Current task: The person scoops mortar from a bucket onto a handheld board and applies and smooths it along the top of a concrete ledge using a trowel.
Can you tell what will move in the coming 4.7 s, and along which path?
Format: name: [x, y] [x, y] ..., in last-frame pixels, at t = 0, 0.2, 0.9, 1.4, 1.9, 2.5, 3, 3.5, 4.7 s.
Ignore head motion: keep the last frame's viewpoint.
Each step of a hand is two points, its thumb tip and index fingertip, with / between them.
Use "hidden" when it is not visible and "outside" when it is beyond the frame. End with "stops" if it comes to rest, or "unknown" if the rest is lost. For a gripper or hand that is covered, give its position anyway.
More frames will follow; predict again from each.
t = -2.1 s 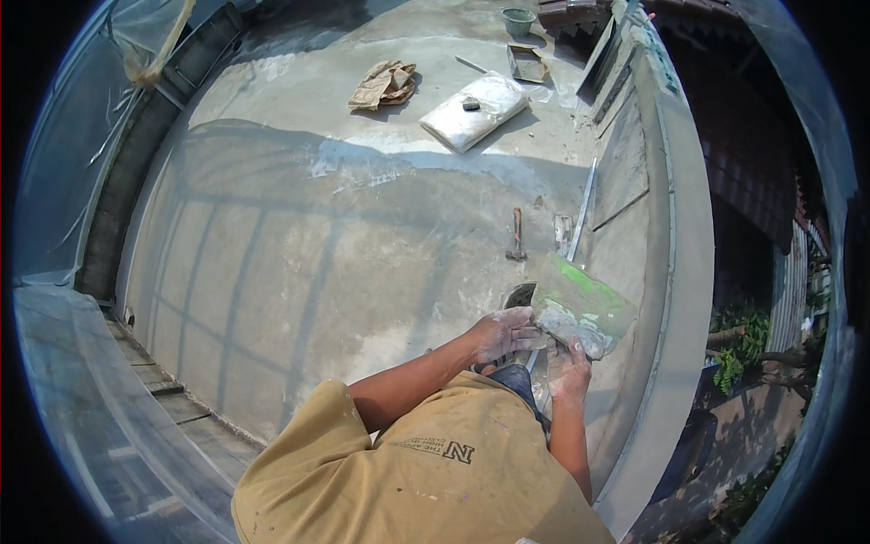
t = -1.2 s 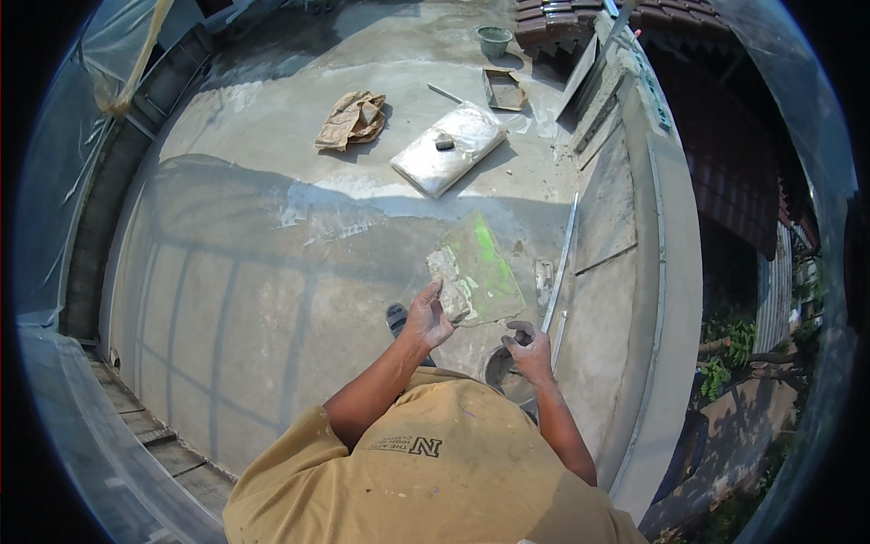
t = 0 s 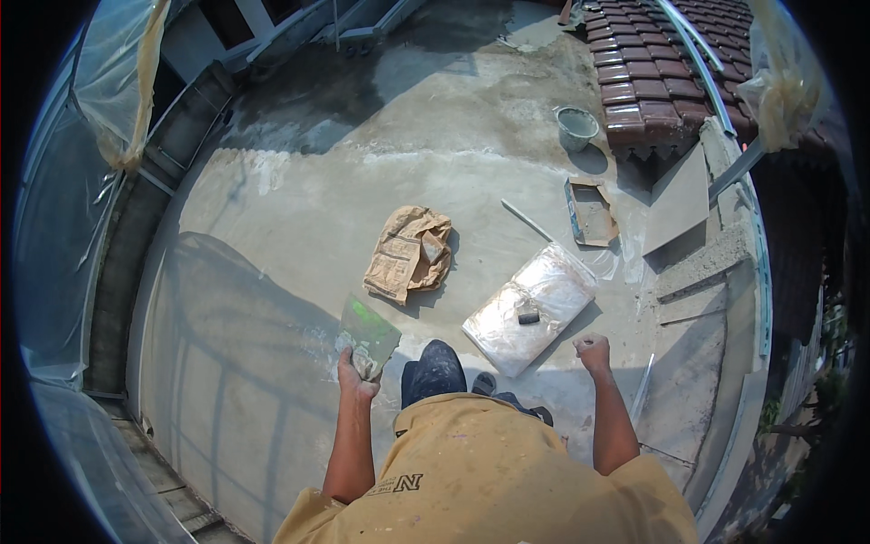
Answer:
green plastering board with a mortar-crusted grip: [367, 336] [390, 286] [434, 137] [473, 123] [515, 118] [559, 114] [565, 96] [502, 68] [406, 516]
left hand: [351, 344]/[363, 338] [369, 294]/[381, 291] [419, 132]/[430, 137] [463, 117]/[469, 123] [505, 106]/[506, 117] [555, 110]/[551, 115] [560, 93]/[558, 99] [501, 67]/[500, 75] [410, 521]/[411, 518]
right hand: [577, 344]/[577, 345] [585, 302]/[583, 305] [577, 247]/[573, 249] [591, 129]/[585, 132] [584, 133]/[580, 137] [590, 137]/[584, 136] [582, 84]/[576, 85] [507, 49]/[502, 53] [373, 543]/[385, 543]

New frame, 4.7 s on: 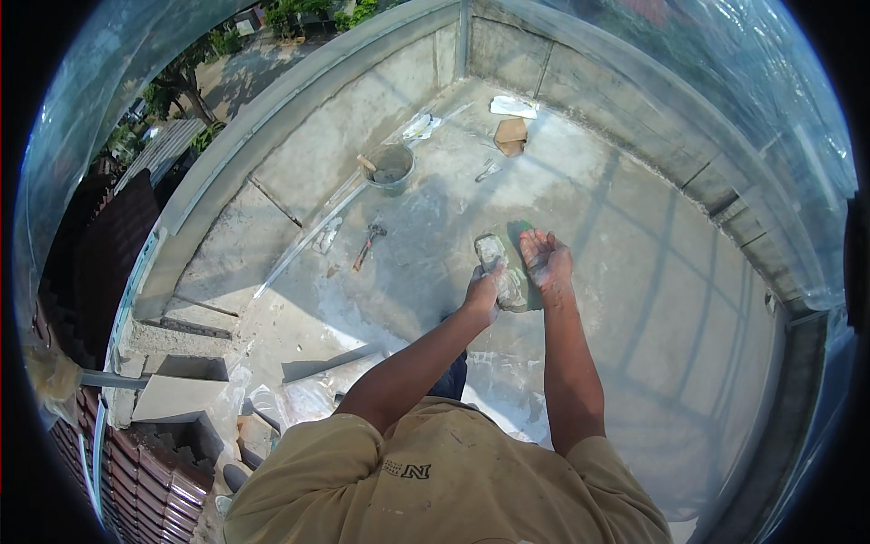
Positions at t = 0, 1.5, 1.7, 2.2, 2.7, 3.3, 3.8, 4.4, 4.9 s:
green plastering board with a mortar-crusted grip: [507, 265] outside outside [393, 37] [382, 97] [394, 130] [355, 85] [396, 12] outside
left hand: [502, 260]/[503, 259] outside outside [388, 37]/[386, 41] [386, 98]/[384, 107] [399, 130]/[398, 140] [353, 83]/[351, 92] [390, 12]/[390, 17] [415, 3]/[420, 5]
right hand: [551, 233]/[539, 230] outside outside outside [340, 31]/[340, 36] [271, 60]/[271, 63] outside [420, 4]/[417, 11] outside

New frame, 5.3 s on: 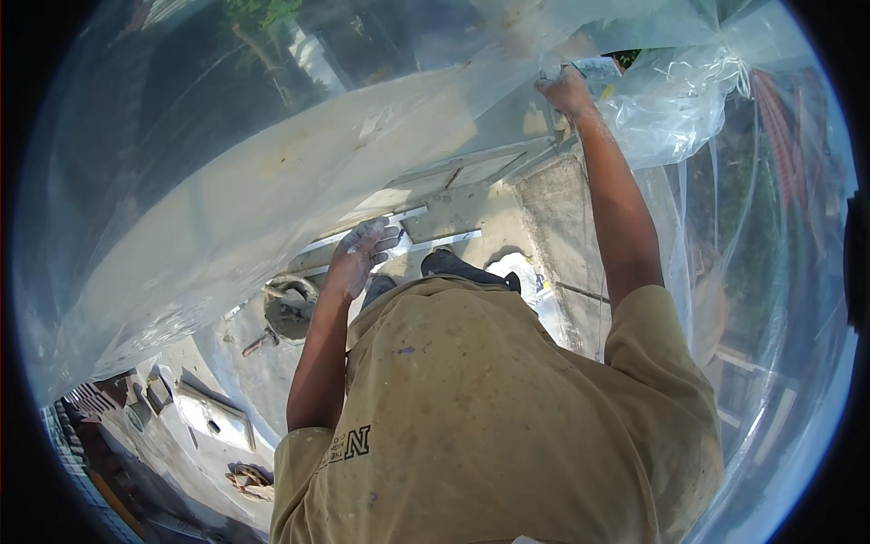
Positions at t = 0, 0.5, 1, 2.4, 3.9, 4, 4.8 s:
green plastering board with a mortar-crusted grip: [555, 95] [510, 101] [531, 96] [444, 67] [505, 103] [515, 100] [575, 96]
left hand: [377, 227]/[387, 226] [336, 339]/[340, 337] [369, 380]/[372, 380] [340, 306]/[331, 309] [344, 355]/[343, 355] [342, 354]/[342, 354] [319, 353]/[320, 352]
right hand: [536, 82]/[549, 75] [487, 82]/[498, 73] [509, 85]/[523, 77] [419, 60]/[429, 48] [488, 118]/[497, 99] [501, 108]/[517, 94] [555, 97]/[572, 96]

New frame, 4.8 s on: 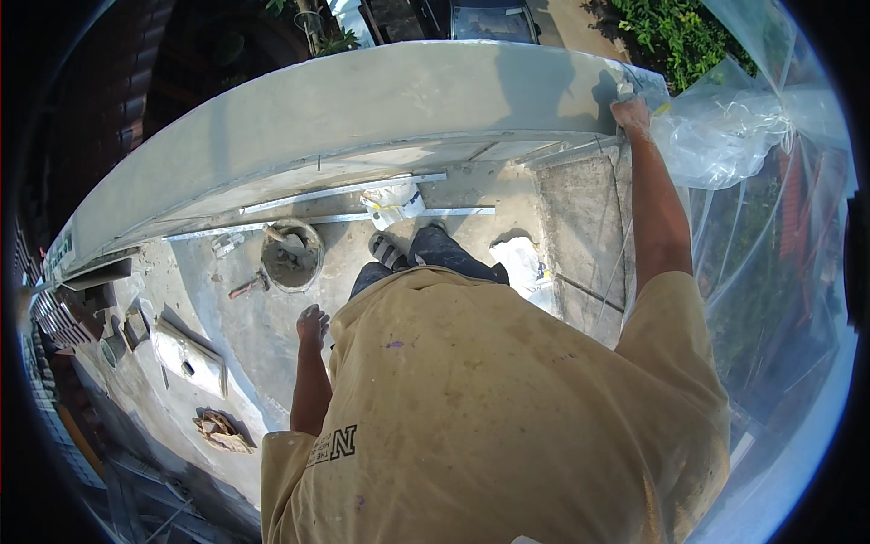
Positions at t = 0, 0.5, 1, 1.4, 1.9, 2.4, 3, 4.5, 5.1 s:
green plastering board with a mortar-crusted grip: [627, 103] [535, 88] [424, 80] [453, 37] [369, 60] [383, 53] [521, 74] [249, 90] [258, 121]
left hand: [315, 304]/[315, 303] [320, 283]/[318, 281] [325, 279]/[323, 278] [302, 248]/[303, 243] [273, 278]/[276, 277] [285, 279]/[288, 277] [231, 196]/[239, 191] [225, 180]/[237, 180] [225, 179]/[237, 178]
right hand: [608, 99]/[623, 102] [519, 84]/[536, 76] [417, 85]/[426, 71] [437, 49]/[450, 37] [382, 75]/[375, 48] [406, 75]/[396, 50] [514, 90]/[535, 76] [266, 106]/[262, 82] [278, 126]/[259, 118]

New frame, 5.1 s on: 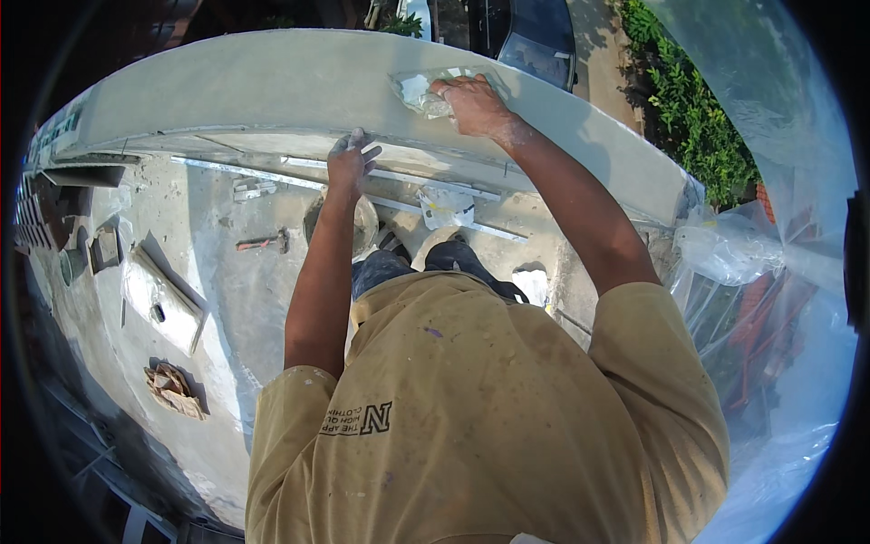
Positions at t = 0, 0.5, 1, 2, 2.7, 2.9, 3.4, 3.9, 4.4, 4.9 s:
green plastering board with a mortar-crusted grip: [438, 92] [610, 164] [667, 192] [539, 89] [253, 234] [255, 274] [287, 311] [306, 340] [307, 322] [300, 273]
pointed trowel with a wooden handle: [333, 208] [333, 208] [333, 208] [333, 208] [333, 208] [333, 208] [333, 208] [344, 213] [356, 244] [343, 254]
left hand: [360, 129]/[364, 133] [338, 234]/[340, 237] [370, 267]/[372, 278] [339, 274]/[339, 272] [282, 275]/[306, 248] [274, 305]/[287, 290] [273, 334]/[280, 324] [287, 350]/[294, 344] [289, 328]/[297, 326] [279, 277]/[291, 273]
right hand: [461, 111]/[438, 89] [604, 186]/[616, 167] [660, 194]/[670, 194] [528, 105]/[544, 93] [265, 247]/[272, 229] [271, 301]/[277, 289] [352, 231]/[352, 215] [361, 223]/[360, 219] [373, 254]/[375, 253] [383, 293]/[376, 269]

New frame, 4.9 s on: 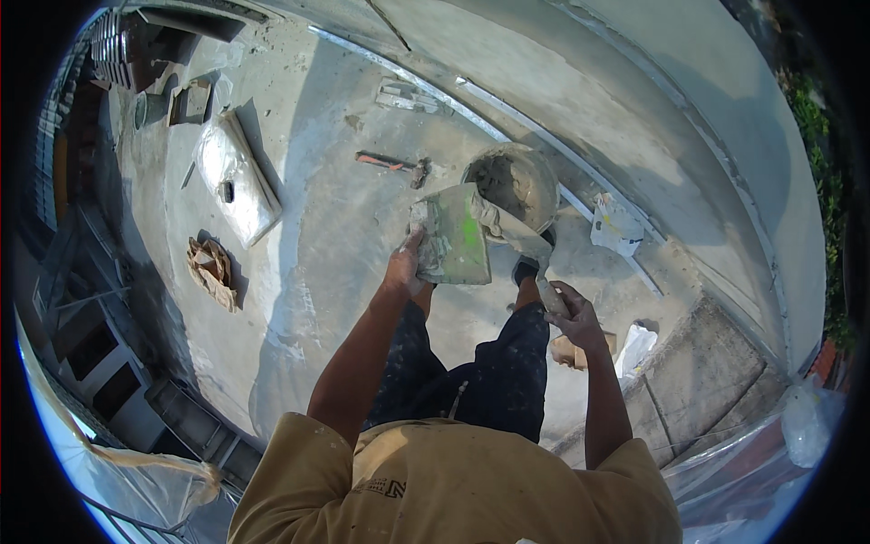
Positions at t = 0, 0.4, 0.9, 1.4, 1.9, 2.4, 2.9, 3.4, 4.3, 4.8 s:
green plastering board with a mortar-crusted grip: [451, 235] [446, 221] [464, 260] [659, 326] [741, 370] [765, 391] [809, 365] [798, 349] [800, 363] [801, 368]
pointed trowel with a wooden handle: [525, 245] [529, 253] [495, 194] stops
left hand: [422, 229]/[438, 229] [408, 217]/[429, 211] [411, 280]/[441, 249] [618, 341]/[626, 317] [705, 397]/[708, 371] [715, 267]/[699, 237] [666, 273]/[649, 247] [615, 270]/[603, 257] [557, 288]/[546, 276] [558, 298]/[544, 287]
right hand: [548, 315]/[552, 282] [544, 311]/[552, 290] [469, 290]/[476, 266] [649, 377]/[646, 359] [711, 405]/[720, 373] [761, 413]/[764, 399] [800, 362]/[802, 368] [785, 359]/[790, 361] [797, 368]/[798, 369] [800, 367]/[799, 372]

